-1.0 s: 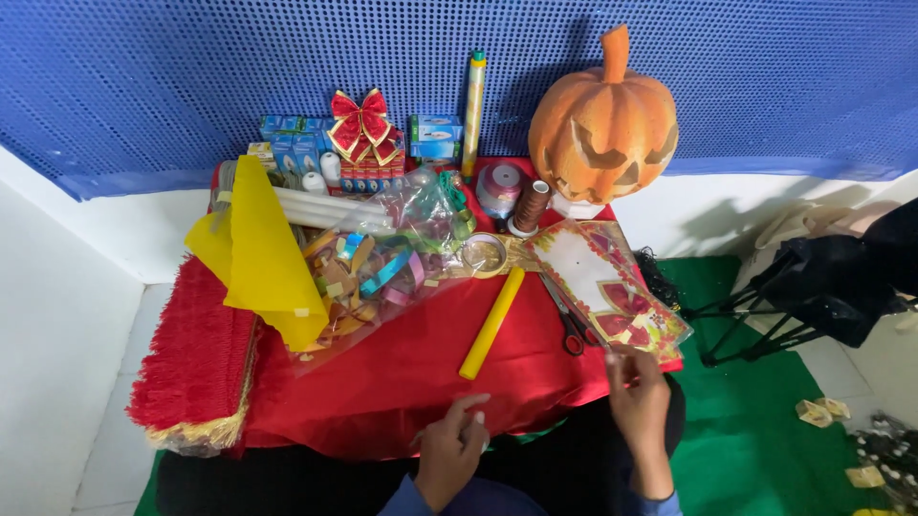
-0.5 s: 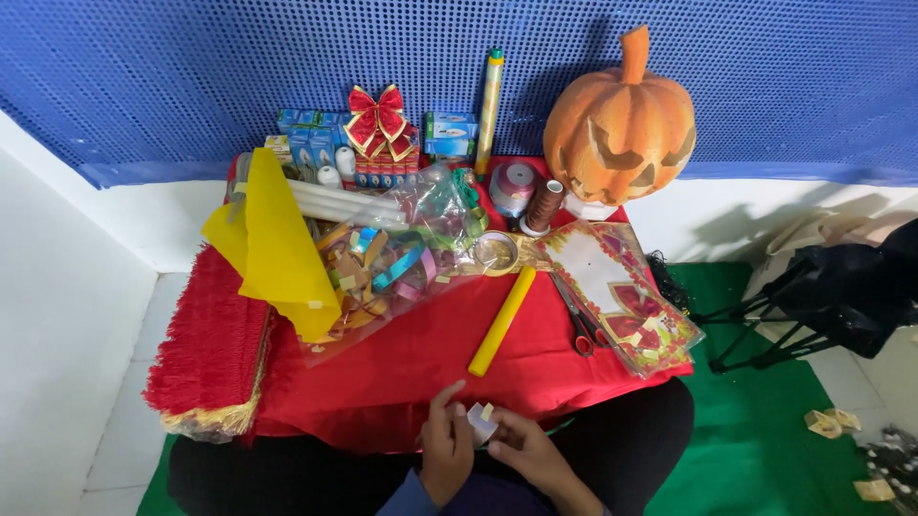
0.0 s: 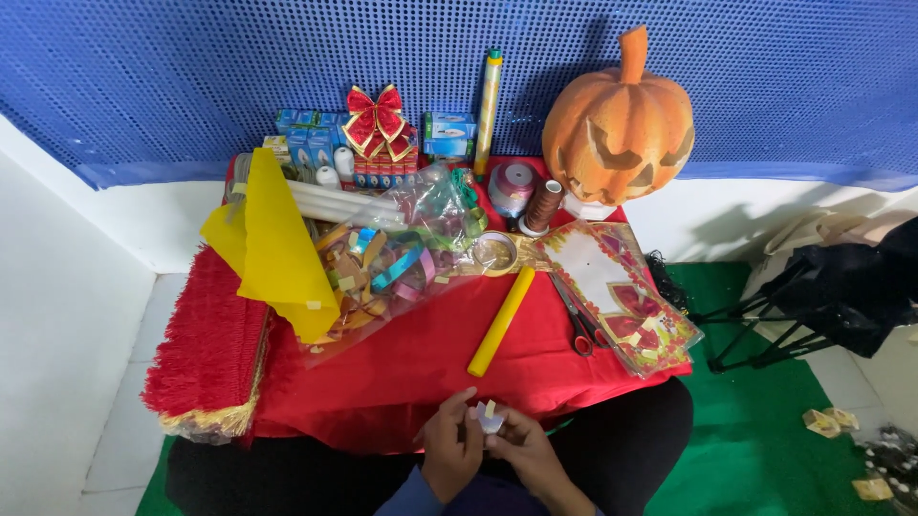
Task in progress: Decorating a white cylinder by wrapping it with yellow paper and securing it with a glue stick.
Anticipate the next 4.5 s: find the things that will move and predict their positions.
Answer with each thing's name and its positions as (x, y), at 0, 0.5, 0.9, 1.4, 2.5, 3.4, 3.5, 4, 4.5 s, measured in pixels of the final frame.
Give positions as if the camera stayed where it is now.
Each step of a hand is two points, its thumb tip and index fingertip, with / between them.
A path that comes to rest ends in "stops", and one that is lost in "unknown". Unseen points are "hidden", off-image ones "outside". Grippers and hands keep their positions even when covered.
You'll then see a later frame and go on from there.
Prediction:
yellow paper-wrapped cylinder: (501, 322) (501, 322) (507, 322) (513, 320) (488, 367) (487, 366) (488, 368) (484, 363) (492, 355)
silvery white ribbon strip: (488, 420) (531, 424) (541, 413) (543, 418) (510, 384) (507, 412) (511, 411) (495, 400) (506, 384)
left hand: (473, 412)/(473, 392) (491, 333)/(500, 314) (535, 297)/(512, 273) (525, 327)/(515, 301) (492, 381)/(507, 346) (486, 403)/(507, 347) (486, 399)/(510, 349) (470, 384)/(502, 349) (490, 357)/(503, 342)
right hand: (485, 437)/(480, 423) (562, 400)/(569, 392) (572, 395)/(572, 395) (574, 394)/(575, 398) (523, 374)/(519, 370) (498, 412)/(509, 355) (507, 413)/(512, 358) (518, 395)/(518, 389) (518, 373)/(513, 366)

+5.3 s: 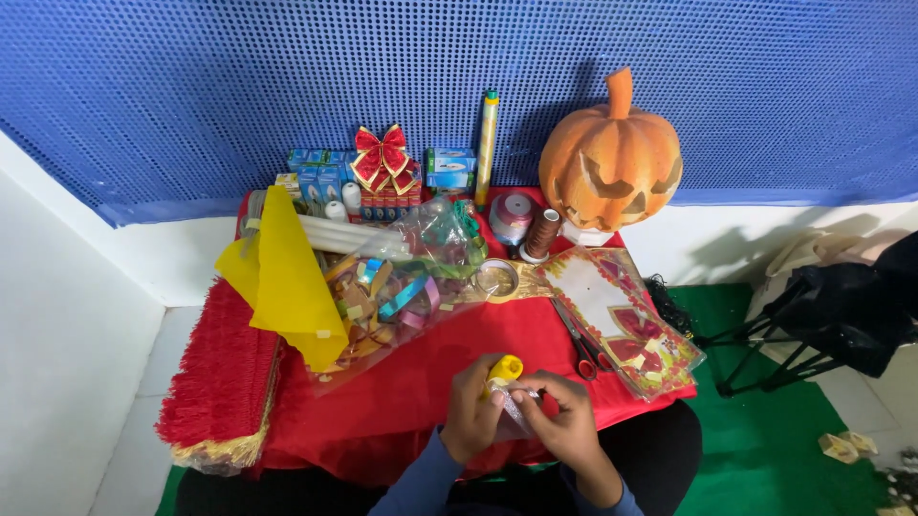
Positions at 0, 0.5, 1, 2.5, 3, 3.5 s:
left hand: (502, 389)/(512, 366) (504, 382)/(515, 366) (502, 378)/(515, 370) (502, 375)/(515, 370) (502, 371)/(515, 370) (493, 362)/(496, 388)

